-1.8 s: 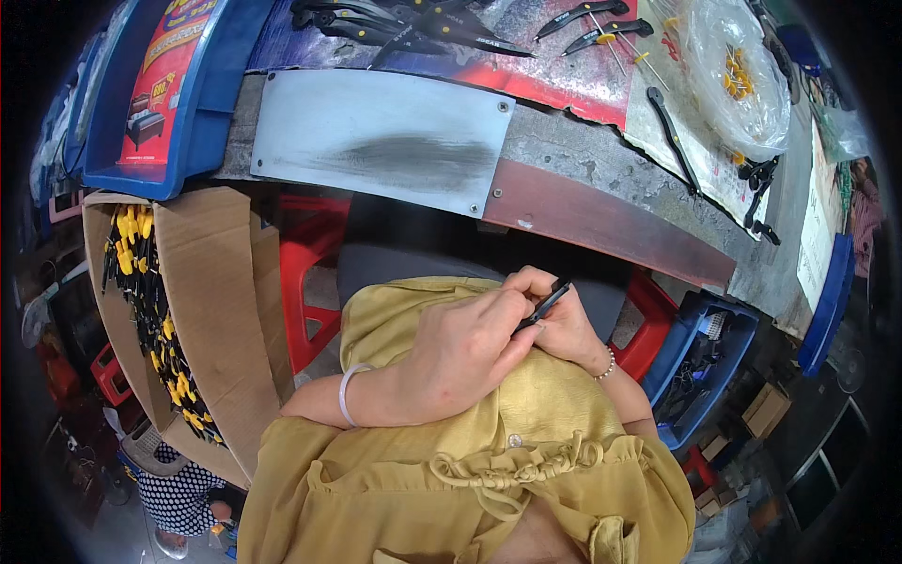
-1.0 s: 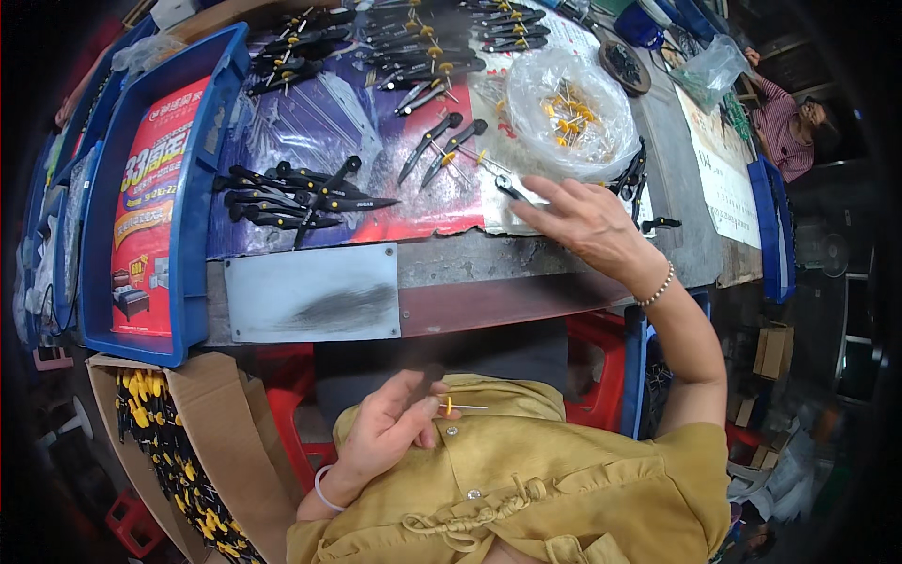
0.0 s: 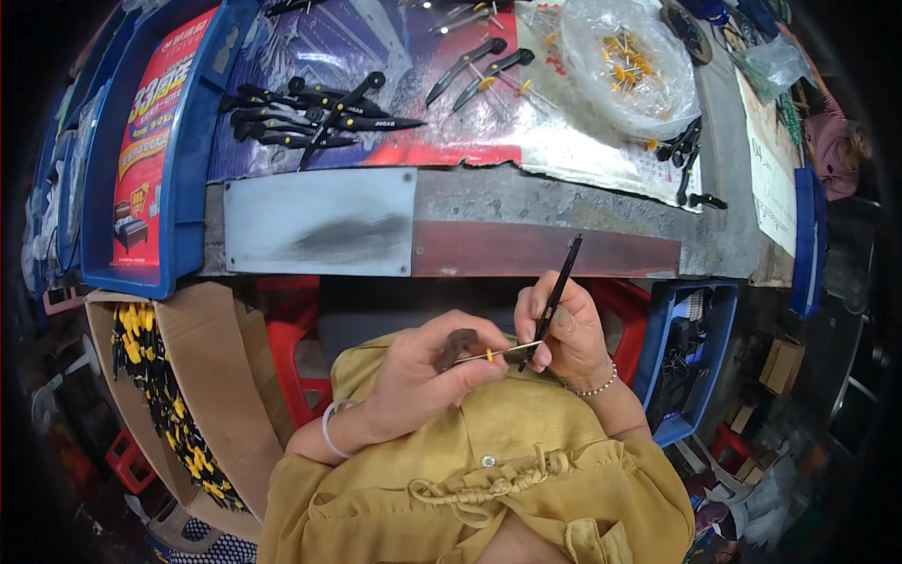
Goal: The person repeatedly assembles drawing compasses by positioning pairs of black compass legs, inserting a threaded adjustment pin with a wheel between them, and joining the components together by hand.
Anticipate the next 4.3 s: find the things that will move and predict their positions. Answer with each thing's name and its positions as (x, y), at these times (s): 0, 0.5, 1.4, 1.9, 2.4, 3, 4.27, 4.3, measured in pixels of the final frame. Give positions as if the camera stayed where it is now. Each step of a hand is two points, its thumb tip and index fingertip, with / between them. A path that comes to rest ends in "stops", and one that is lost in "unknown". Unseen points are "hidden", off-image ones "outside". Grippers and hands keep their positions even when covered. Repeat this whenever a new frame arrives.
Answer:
black compass leg: (454, 348) (464, 375) (461, 366) (422, 365) (416, 356) (392, 301) (522, 301) (522, 300)
black compass leg: (551, 302) (542, 319) (505, 318) (496, 335) (494, 349) (432, 326) (532, 378) (532, 379)
threaded pin with yellow wheel: (490, 354) (492, 363) (482, 361) (455, 352) (456, 362) (416, 328) (522, 339) (523, 340)
left hand: (495, 369)/(502, 338) (501, 380)/(509, 346) (476, 363)/(489, 337) (465, 360)/(468, 338) (460, 369)/(467, 352) (401, 319)/(420, 312) (503, 391)/(498, 341) (501, 391)/(496, 346)
right hand: (568, 313)/(536, 309) (553, 334)/(524, 328) (511, 326)/(507, 308) (517, 377)/(483, 386) (493, 380)/(485, 360) (440, 381)/(452, 369) (556, 317)/(553, 299) (556, 320)/(551, 298)

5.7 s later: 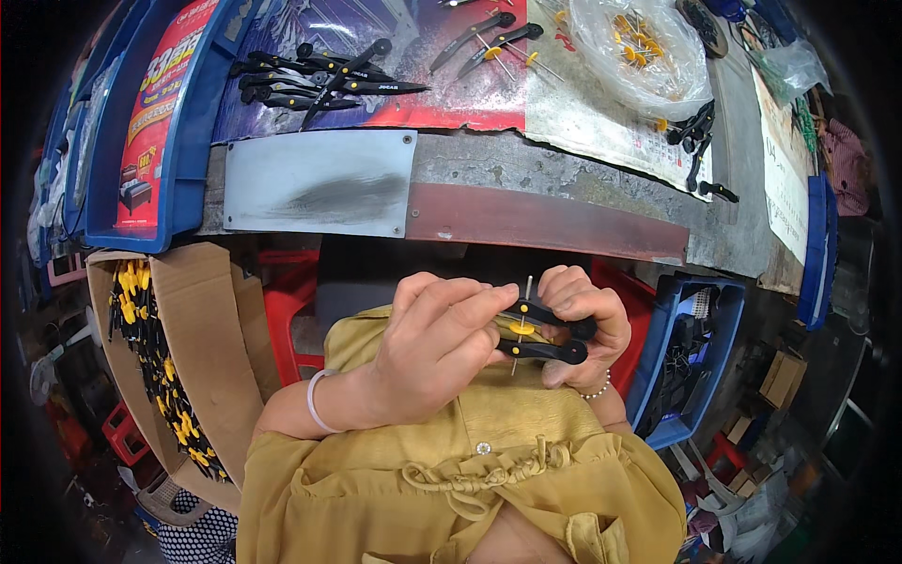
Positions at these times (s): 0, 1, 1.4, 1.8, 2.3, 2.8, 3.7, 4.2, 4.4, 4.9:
black compass leg: (533, 312) (505, 332) (503, 334) (490, 321) (493, 316) (473, 299) (432, 300) (445, 291) (417, 258) (420, 244)
black compass leg: (533, 350) (527, 347) (532, 334) (519, 325) (515, 322) (495, 304) (468, 300) (488, 298) (467, 263) (479, 246)
threaded pin with yellow wheel: (521, 329) (515, 340) (518, 334) (504, 323) (505, 318) (486, 300) (448, 300) (466, 301) (438, 266) (445, 247)
left hand: (485, 362)/(483, 335) (500, 360)/(498, 295) (498, 353)/(514, 310) (476, 332)/(512, 308) (473, 326)/(504, 316) (461, 309)/(482, 299) (431, 330)/(424, 312) (440, 336)/(432, 316) (420, 309)/(411, 291) (419, 299)/(410, 279)
right hand: (535, 398)/(561, 311) (555, 336)/(517, 305) (539, 282)/(509, 294) (522, 264)/(496, 282) (527, 264)/(496, 274) (503, 240)/(481, 254) (464, 344)/(458, 317) (474, 278)/(449, 217) (444, 238)/(415, 186) (460, 180)/(426, 150)

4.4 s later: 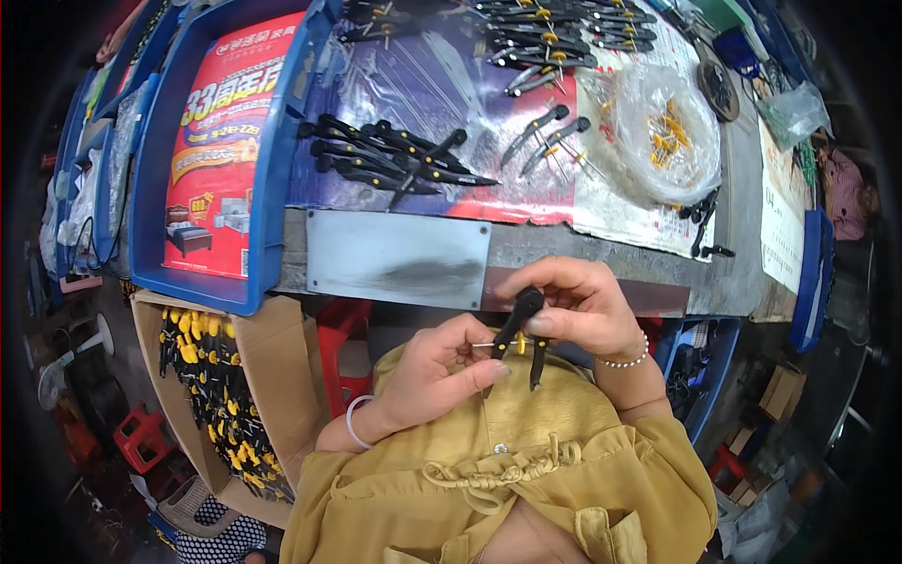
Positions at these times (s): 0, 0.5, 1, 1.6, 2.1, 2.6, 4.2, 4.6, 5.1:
black compass leg: (505, 337) (514, 334) (565, 300) (602, 234) (567, 234) (545, 240) (563, 245) (558, 239) (562, 247)
black compass leg: (540, 341) (553, 335) (594, 308) (619, 242) (586, 240) (556, 249) (573, 252) (577, 247) (581, 252)
threaded pin with yellow wheel: (520, 343) (531, 336) (580, 303) (611, 236) (577, 235) (548, 241) (571, 246) (568, 241) (571, 251)
left hand: (502, 369)/(493, 355) (507, 366)/(498, 351) (547, 300)/(575, 277) (600, 234)/(604, 234) (567, 251)/(561, 245) (533, 252)/(552, 261) (549, 251)/(559, 253) (565, 252)/(577, 264) (551, 261)/(583, 285)
right hand: (531, 330)/(508, 289) (550, 299)/(525, 272) (606, 252)/(589, 248) (631, 194)/(617, 188) (592, 183)/(579, 188) (571, 199)/(557, 192) (556, 200)/(575, 204) (562, 189)/(581, 205) (605, 210)/(559, 196)

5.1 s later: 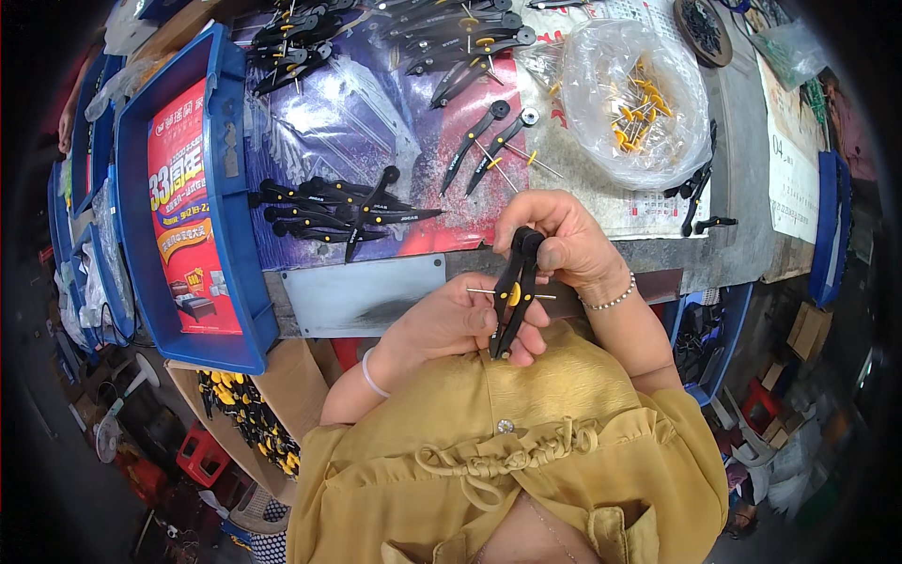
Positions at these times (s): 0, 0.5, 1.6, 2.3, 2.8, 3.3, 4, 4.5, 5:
black compass leg: (503, 292) (507, 290) (507, 287) (491, 271) (489, 274) (495, 269) (494, 265) (484, 261) (483, 270)
black compass leg: (524, 295) (528, 293) (526, 291) (510, 272) (507, 276) (511, 272) (512, 264) (503, 261) (503, 268)
threaded pin with yellow wheel: (513, 295) (517, 293) (516, 289) (501, 271) (498, 274) (503, 269) (502, 263) (495, 259) (492, 269)
left hand: (490, 313)/(541, 310) (498, 314)/(537, 312) (504, 317)/(538, 306) (511, 306)/(522, 291) (509, 307)/(518, 290) (509, 306)/(517, 288) (514, 302)/(524, 290) (508, 296)/(518, 283) (509, 314)/(517, 289)
right hand: (539, 258)/(496, 234) (553, 252)/(500, 242) (526, 240)/(493, 241) (498, 224)/(474, 222) (495, 238)/(471, 217) (509, 243)/(488, 208) (502, 214)/(481, 211) (519, 253)/(499, 229) (506, 296)/(496, 261)

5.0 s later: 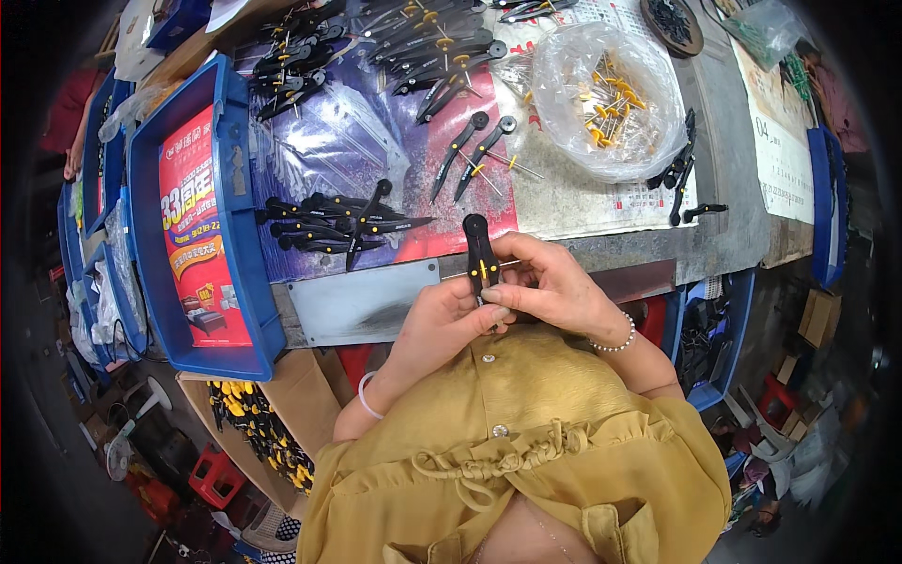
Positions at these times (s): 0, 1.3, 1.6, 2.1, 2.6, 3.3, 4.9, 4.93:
black compass leg: (474, 271) (475, 262) (481, 270) (532, 277) (514, 296) (482, 397) (456, 345) (458, 342)
black compass leg: (492, 268) (501, 262) (513, 275) (563, 285) (555, 291) (522, 398) (499, 376) (500, 378)
threaded pin with yellow wheel: (482, 269) (486, 270) (494, 284) (546, 289) (535, 300) (503, 402) (482, 369) (483, 371)
left hand: (501, 311)/(508, 289) (492, 309)/(499, 307) (495, 318)/(503, 314) (537, 321)/(545, 317) (534, 336)/(539, 329) (503, 419)/(512, 408) (457, 364)/(459, 350) (456, 361)/(459, 349)
right hand: (495, 293)/(485, 261) (485, 284)/(487, 266) (489, 296)/(493, 281) (544, 294)/(542, 283) (527, 312)/(534, 307) (506, 412)/(497, 404) (478, 385)/(486, 366) (480, 386)/(489, 367)

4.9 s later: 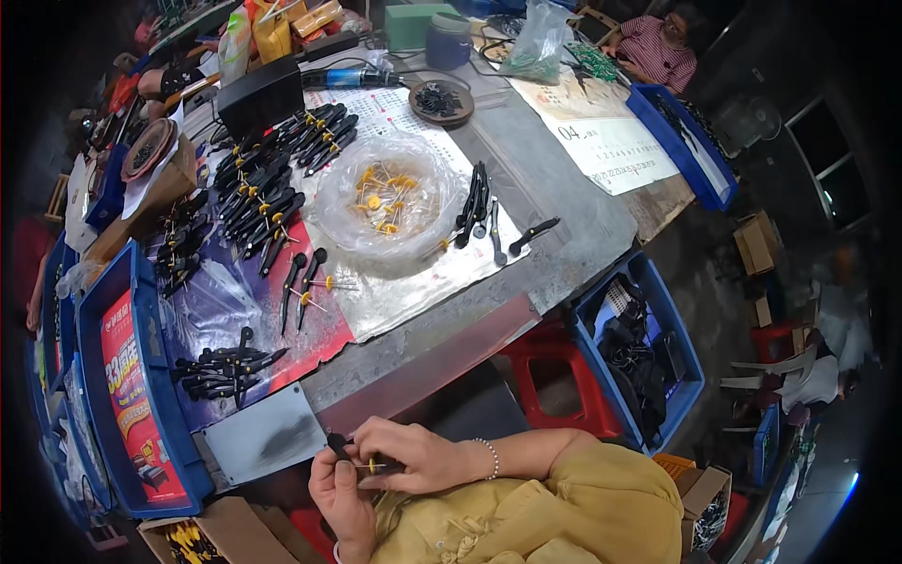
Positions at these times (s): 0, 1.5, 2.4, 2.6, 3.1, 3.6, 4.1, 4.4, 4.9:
black compass leg: (389, 467) (393, 466) (407, 472) (400, 455) (407, 469) (393, 467) (372, 306) (381, 310) (381, 310)
threaded pin with yellow wheel: (372, 465) (370, 469) (380, 468) (375, 463) (377, 467) (371, 469) (361, 467) (375, 461) (407, 454)
left hand: (344, 463)/(344, 452) (341, 468)/(343, 458) (348, 468)/(351, 455) (349, 468)/(349, 452) (342, 466)/(344, 454) (351, 461)/(340, 451) (342, 461)/(330, 449) (362, 458)/(350, 440) (335, 458)/(348, 433)
right hand: (370, 478)/(373, 459) (373, 482)/(371, 465) (382, 478)/(382, 460) (379, 472)/(378, 456) (381, 475)/(373, 458) (381, 479)/(384, 473) (394, 313)/(382, 295) (387, 461)/(373, 437) (407, 464)/(402, 455)

